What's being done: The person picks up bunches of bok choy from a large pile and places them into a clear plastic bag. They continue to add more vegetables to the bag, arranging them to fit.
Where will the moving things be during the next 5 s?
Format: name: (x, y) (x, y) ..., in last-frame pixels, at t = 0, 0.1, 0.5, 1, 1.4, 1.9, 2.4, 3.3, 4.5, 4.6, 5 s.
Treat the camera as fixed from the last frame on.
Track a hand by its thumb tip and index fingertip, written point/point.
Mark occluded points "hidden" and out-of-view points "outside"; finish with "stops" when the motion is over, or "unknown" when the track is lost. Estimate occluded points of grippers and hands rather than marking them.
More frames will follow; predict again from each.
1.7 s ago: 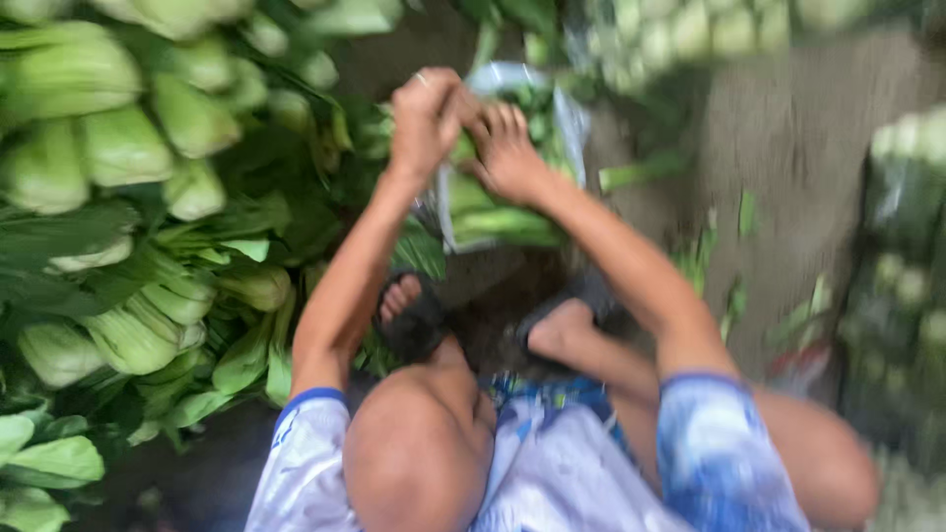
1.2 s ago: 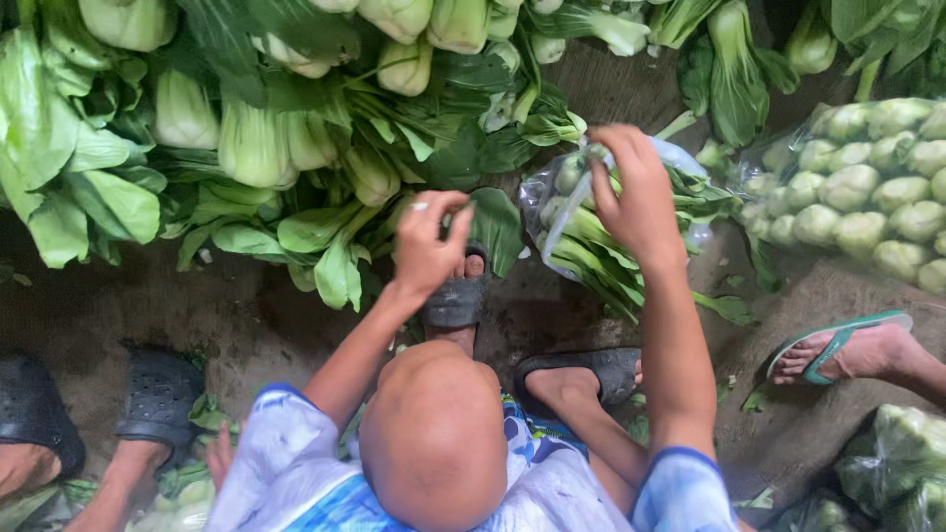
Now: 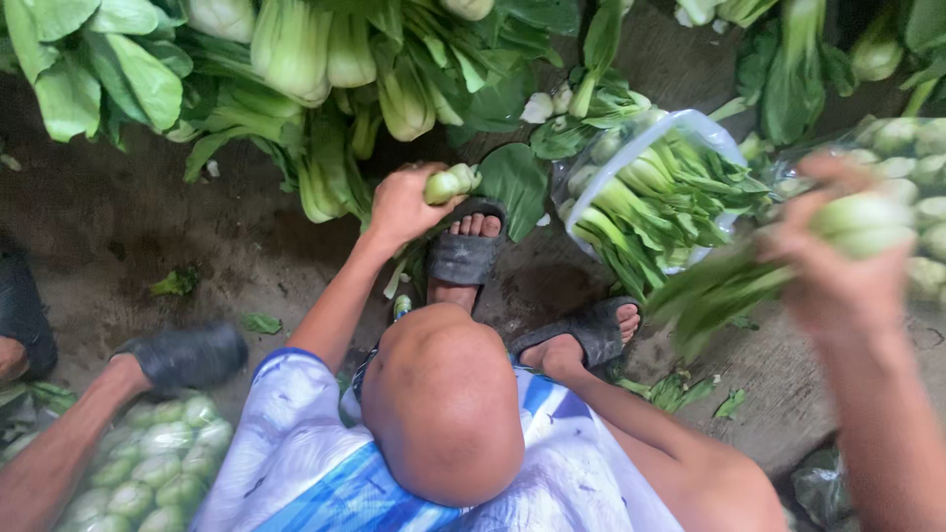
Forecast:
bunch of four small bok choy: (448, 186) (469, 184) (623, 224) (663, 278) (672, 289) (686, 292) (687, 289) (698, 303) (696, 268) stops
left hand: (462, 201)/(447, 169) (481, 207)/(472, 168) (597, 241)/(600, 145) (402, 122)/(388, 110) (406, 142)/(377, 136) (510, 202)/(500, 168) (629, 313)/(646, 215) (640, 325)/(659, 216) (650, 269)/(682, 235) stops
right hand: (768, 235)/(804, 176) (687, 262)/(702, 190) (627, 243)/(657, 156) (683, 283)/(697, 194) (671, 293)/(688, 199) (644, 306)/(693, 216) (629, 306)/(712, 251) (653, 333)/(692, 253) (680, 268)/(671, 264) (674, 271)/(668, 269) (659, 293)/(659, 282)

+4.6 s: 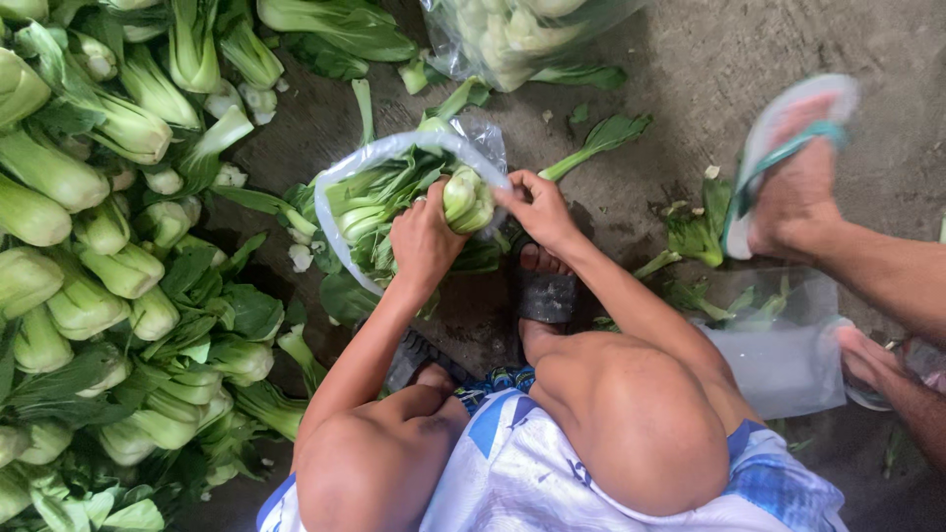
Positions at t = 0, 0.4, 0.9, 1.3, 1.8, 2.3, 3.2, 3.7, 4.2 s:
clear plastic bag with rolled rim: (411, 199) (411, 201) (418, 199) (415, 192) (420, 200) (427, 186) (407, 180) (391, 192) (348, 208)
bunch of four small bok choy: (461, 204) (464, 202) (467, 200) (471, 192) (472, 207) (455, 181) (439, 205) stops
left hand: (475, 223)/(446, 180) (474, 218)/(447, 176) (478, 219)/(455, 171) (481, 218)/(458, 166) (493, 231)/(467, 179) (488, 167)/(444, 120) (351, 116)/(325, 88) (327, 145)/(303, 134) (296, 105)/(234, 77)
right hand: (495, 191)/(497, 189) (506, 220)/(501, 209) (510, 209)/(524, 208) (501, 176)/(499, 169) (481, 168)/(478, 137) (457, 99)/(464, 110) (465, 147)/(454, 104) (314, 66)/(310, 53) unknown

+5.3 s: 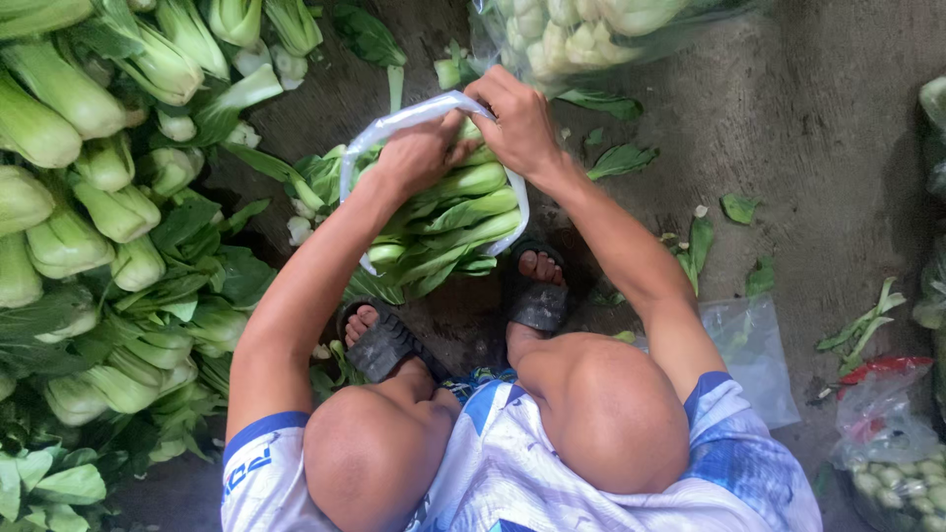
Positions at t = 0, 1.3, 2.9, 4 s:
clear plastic bag with rolled rim: (436, 189) (434, 194) (406, 178) (376, 181)
small handful of bok choy: (461, 137) (419, 142) (419, 142) hidden
left hand: (486, 136)/(469, 101) (380, 270)/(360, 247) (319, 150)/(305, 127) (53, 355)/outside
right hand: (460, 101)/(463, 91) (522, 222)/(530, 198) (476, 90)/(474, 74) (80, 153)/outside

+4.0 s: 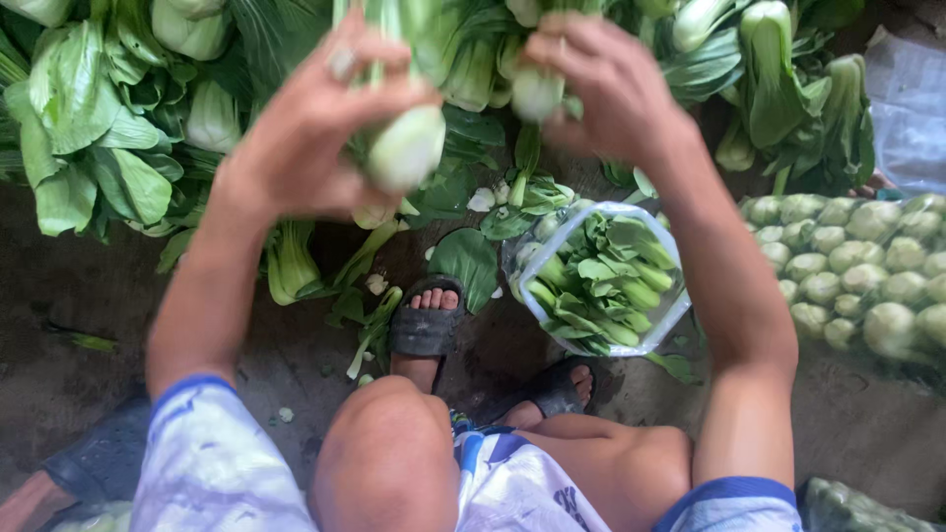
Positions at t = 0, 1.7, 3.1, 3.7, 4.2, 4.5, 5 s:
clear plastic bag with rolled rim: (599, 278) (599, 278) (612, 291) (598, 301) stops
bunch of three bok choy: (402, 126) (485, 279) (665, 378) (566, 327) (594, 327) (580, 315) (579, 325)
left hand: (387, 183)/(411, 109) (473, 279)/(496, 198) (537, 291)/(526, 275) (516, 317)/(514, 303) (562, 250)/(560, 241) (580, 241)/(581, 239) (577, 127)/(542, 97)

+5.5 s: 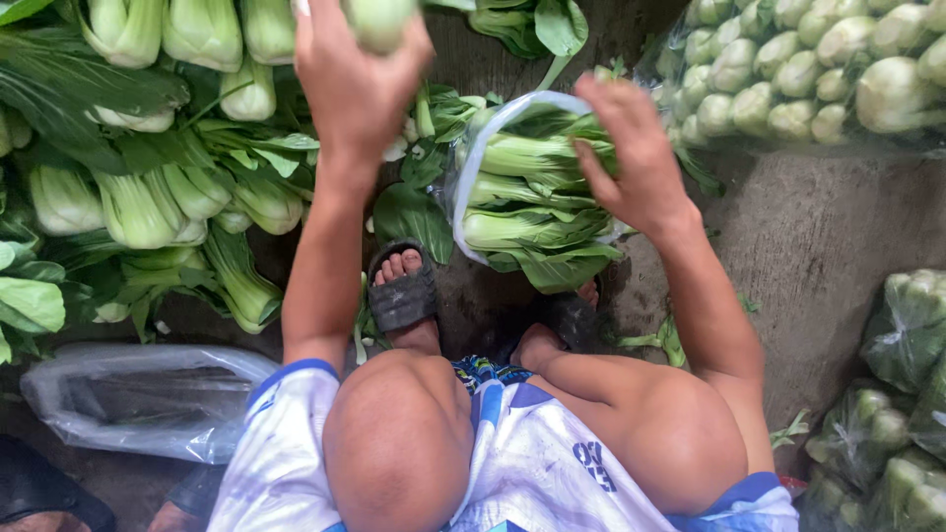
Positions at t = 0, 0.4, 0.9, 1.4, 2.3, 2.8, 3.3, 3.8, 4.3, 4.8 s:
clear plastic bag with rolled rim: (535, 180) (535, 180) (536, 195) (551, 202) (545, 197) (506, 190) (524, 183) (560, 162) stops
single large bok choy: (381, 21) (588, 111) (532, 144) (527, 149) (524, 122) stops
bunch of four bok choy: hidden hidden hidden hidden hidden hidden hidden hidden outside (349, 103)
left hand: (405, 8)/outside (512, 84)/(522, 35) (502, 102)/(501, 106) (509, 117)/(506, 114) (562, 183)/(577, 139) (531, 308)/(577, 303) (552, 268)/(582, 253) (620, 109)/(629, 103) outside (370, 166)/(355, 53)
right hand: (577, 143)/(584, 88) (617, 137)/(621, 84) (545, 172)/(534, 132) (543, 162)/(549, 126) (630, 176)/(645, 167) (576, 250)/(573, 257) (583, 240)/(600, 237) (604, 206)/(616, 189) (691, 188)/(700, 170) (512, 218)/(504, 178)

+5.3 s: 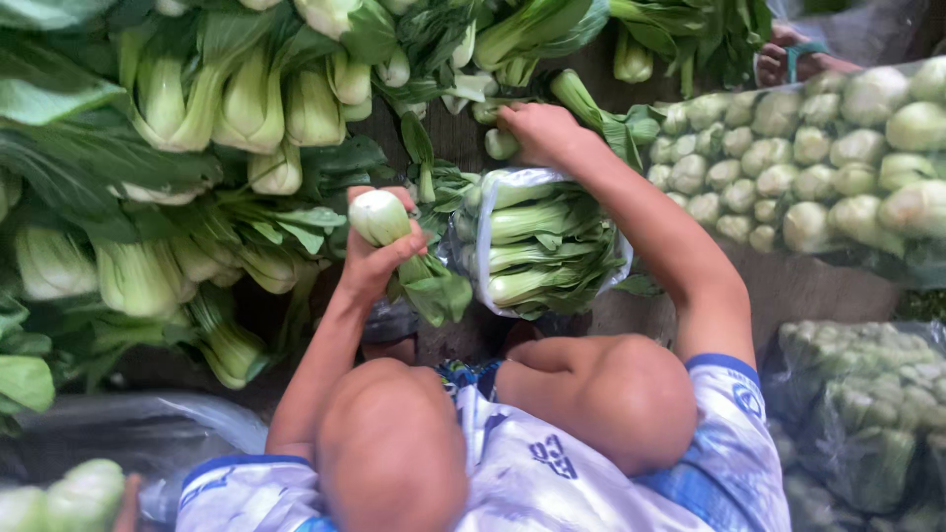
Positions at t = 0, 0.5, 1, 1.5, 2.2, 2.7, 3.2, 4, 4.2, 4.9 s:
clear plastic bag with rolled rim: (544, 241) (544, 241) (544, 241) (544, 241) (544, 241) (544, 241) (544, 241) (494, 247) (501, 241) (516, 235)
bunch of four bok choy: (402, 244) (383, 242) (389, 246) (446, 168) (497, 221) (512, 253) (547, 266) (554, 276) (568, 267) (546, 228)
left hand: (419, 242)/(381, 200) (398, 236)/(370, 189) (417, 245)/(389, 184) (466, 215)/(429, 126) (475, 295)/(468, 158) (492, 326)/(467, 188) (530, 316)/(548, 208) (535, 293)/(556, 243) (567, 292)/(568, 235) (557, 247)/(545, 181)
right hand: (510, 149)/(495, 117) (479, 159)/(476, 83) (561, 112)/(595, 37) (569, 205)/(575, 85) (495, 291)/(527, 159) (497, 322)/(556, 212) (633, 305)/(598, 248) (571, 261)/(575, 269) (572, 247)/(575, 238) (571, 176)/(573, 181)

